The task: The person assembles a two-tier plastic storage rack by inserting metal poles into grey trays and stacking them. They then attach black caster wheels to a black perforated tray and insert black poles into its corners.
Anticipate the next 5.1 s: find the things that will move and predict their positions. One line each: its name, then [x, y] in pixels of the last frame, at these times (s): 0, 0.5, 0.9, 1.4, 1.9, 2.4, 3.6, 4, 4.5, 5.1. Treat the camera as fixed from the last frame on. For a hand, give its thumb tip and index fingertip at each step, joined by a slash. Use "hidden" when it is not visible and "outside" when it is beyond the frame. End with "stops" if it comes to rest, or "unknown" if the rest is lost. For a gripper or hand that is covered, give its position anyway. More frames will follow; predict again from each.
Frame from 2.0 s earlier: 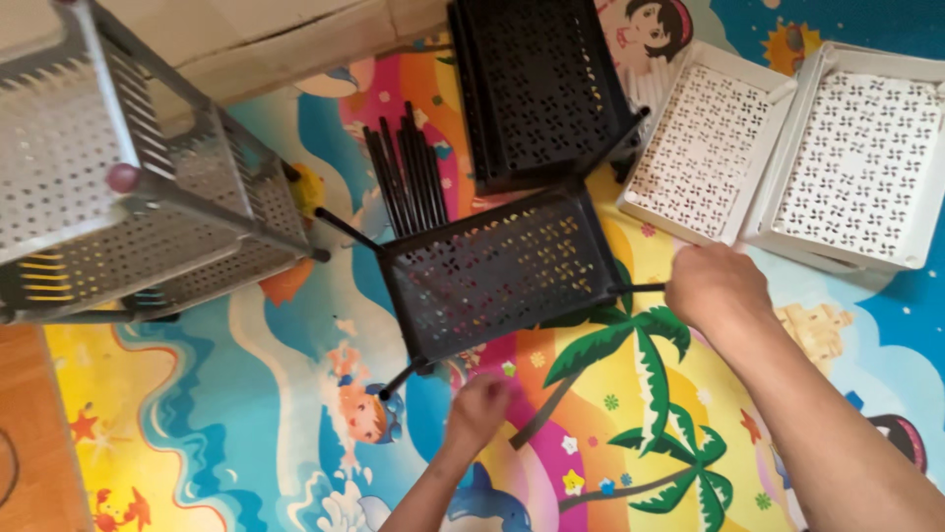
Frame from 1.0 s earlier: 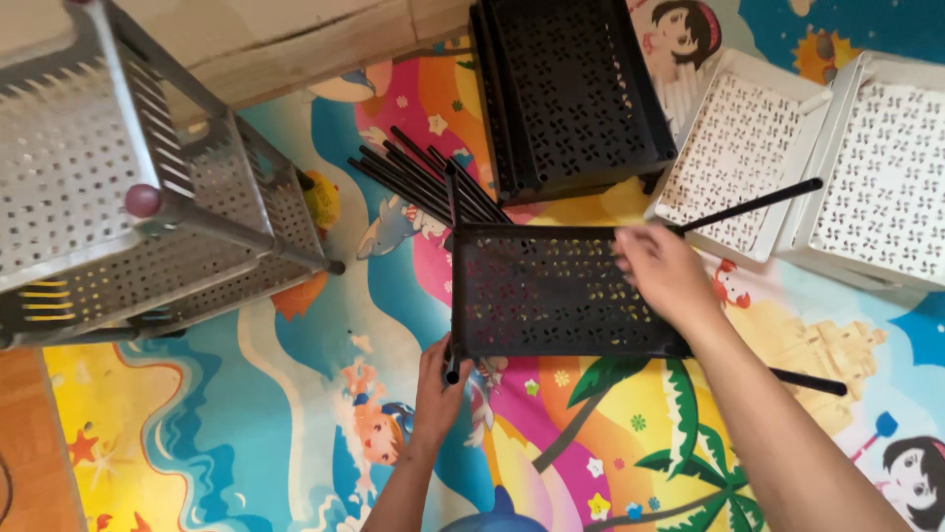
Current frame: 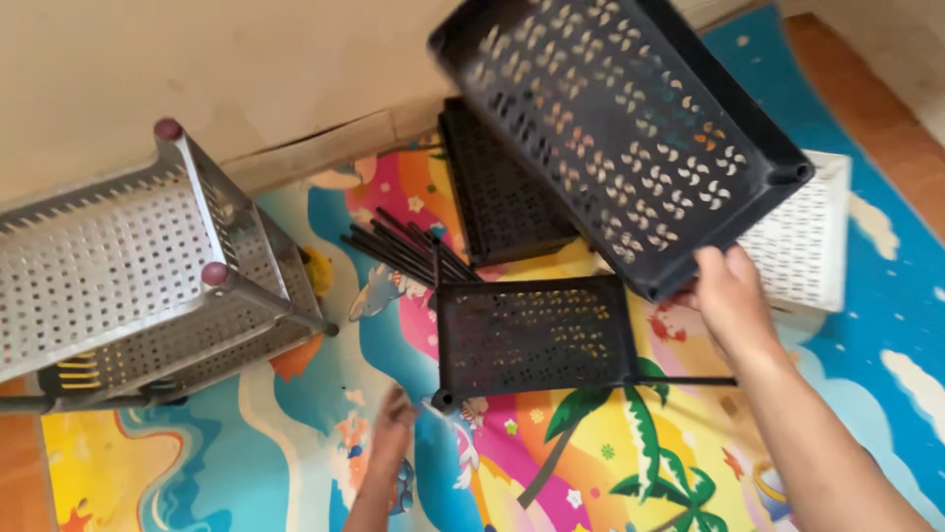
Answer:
black perforated tray: [620, 133] [698, 404] [728, 472] [688, 401] [730, 384] outside [643, 362] [631, 332] [645, 328] [605, 319]
left hand: [416, 402]/[399, 378] [409, 395]/[414, 336] [406, 406]/[433, 328] [425, 340]/[430, 310] [435, 330]/[439, 270] outside [470, 330]/[440, 289] [465, 322]/[452, 303] [461, 314]/[457, 303] [466, 327]/[440, 310]
right hand: [701, 249]/[679, 239] [921, 460]/[891, 422] outside/[929, 414] [911, 380]/[867, 410] outside/[888, 371] outside [844, 373]/[820, 347] [818, 320]/[815, 298] [824, 320]/[807, 293] [783, 318]/[770, 307]

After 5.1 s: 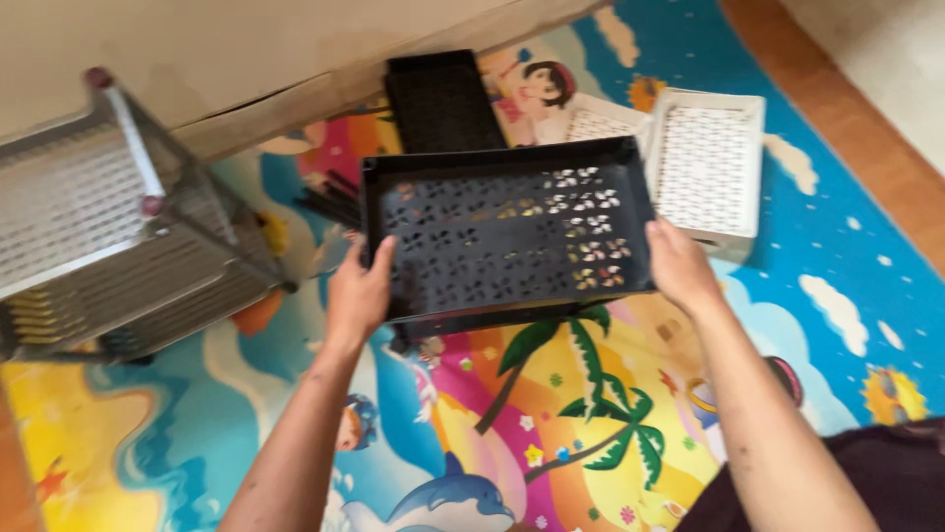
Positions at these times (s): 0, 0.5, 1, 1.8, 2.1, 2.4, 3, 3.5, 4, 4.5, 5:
left hand: [389, 239]/[370, 233] [397, 242]/[378, 241] [401, 241]/[379, 240] [413, 244]/[377, 234] [410, 244]/[378, 236] [405, 245]/[375, 237] [373, 121]/[379, 144] [369, 130]/[376, 161] [366, 129]/[374, 158] [368, 131]/[378, 159] [375, 135]/[381, 160]
right hand: [654, 230]/[649, 225] [646, 229]/[644, 215] [643, 225]/[641, 208] [627, 131]/[622, 147] [629, 129]/[626, 148] [628, 126]/[622, 155] [633, 121]/[633, 155] [625, 129]/[631, 151] [604, 130]/[608, 160] [600, 129]/[611, 165] [618, 136]/[626, 159]

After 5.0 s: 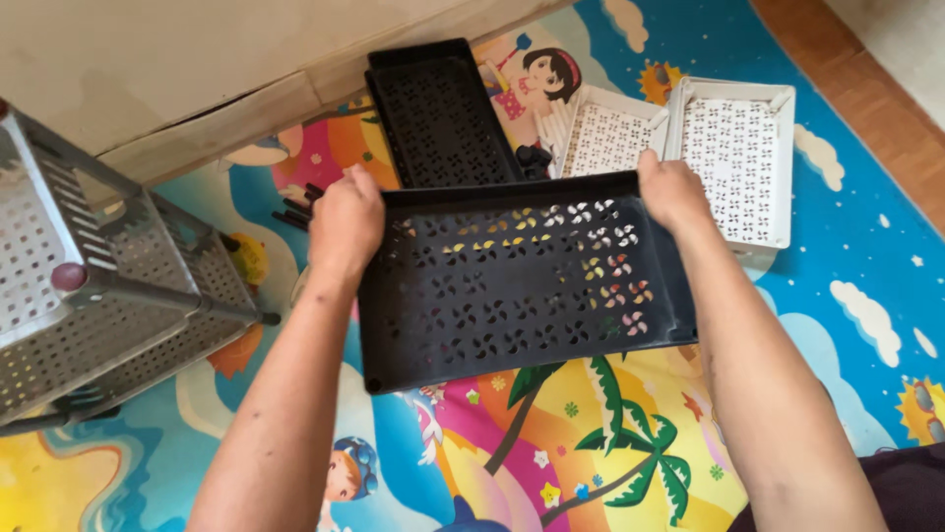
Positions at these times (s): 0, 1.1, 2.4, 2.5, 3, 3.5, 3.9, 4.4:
black perforated tray with corner poles and wheels: [499, 366] [499, 366] [509, 357] [514, 355] [544, 334] [470, 308] stops
black perforated tray: [520, 281] [533, 267] [539, 258] [549, 259] [619, 260] [605, 280] [591, 300] [591, 300]
bunch of black poles: [295, 208] [295, 208] [295, 208] [295, 208] [295, 208] [295, 208] [295, 208] [219, 303]
left hand: [358, 168]/[368, 191] [412, 263]/[348, 236] [401, 257]/[369, 250] [406, 258]/[371, 253] [474, 274]/[434, 243] [422, 312]/[422, 292] [354, 337]/[351, 332] [363, 299]/[323, 320]
right hand: [646, 147]/[653, 171] [635, 225]/[662, 196] [675, 235]/[670, 238] [679, 239]/[676, 243] [755, 246]/[755, 253] unknown

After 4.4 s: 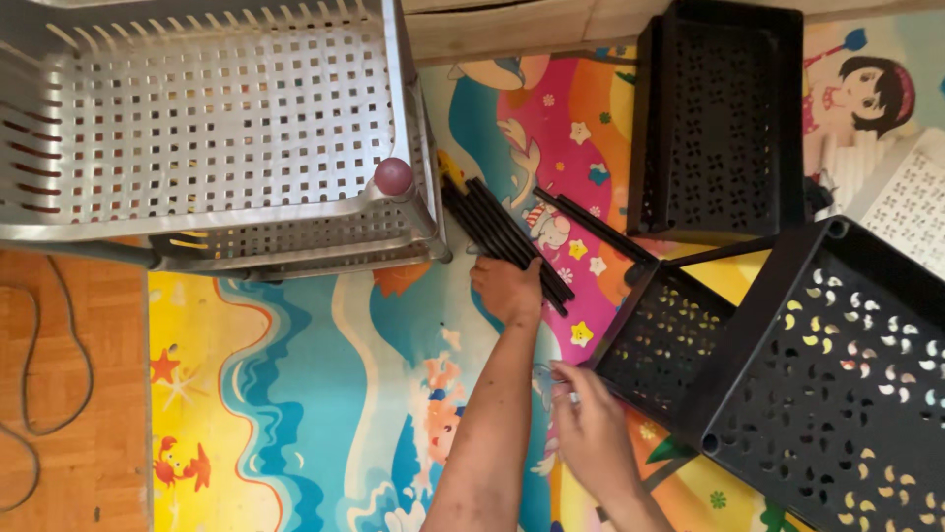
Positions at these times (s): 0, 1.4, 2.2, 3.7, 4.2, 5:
left hand: [539, 260]/[487, 262] [933, 494]/outside outside outside outside outside
right hand: [555, 391]/[553, 370] outside outside outside outside outside

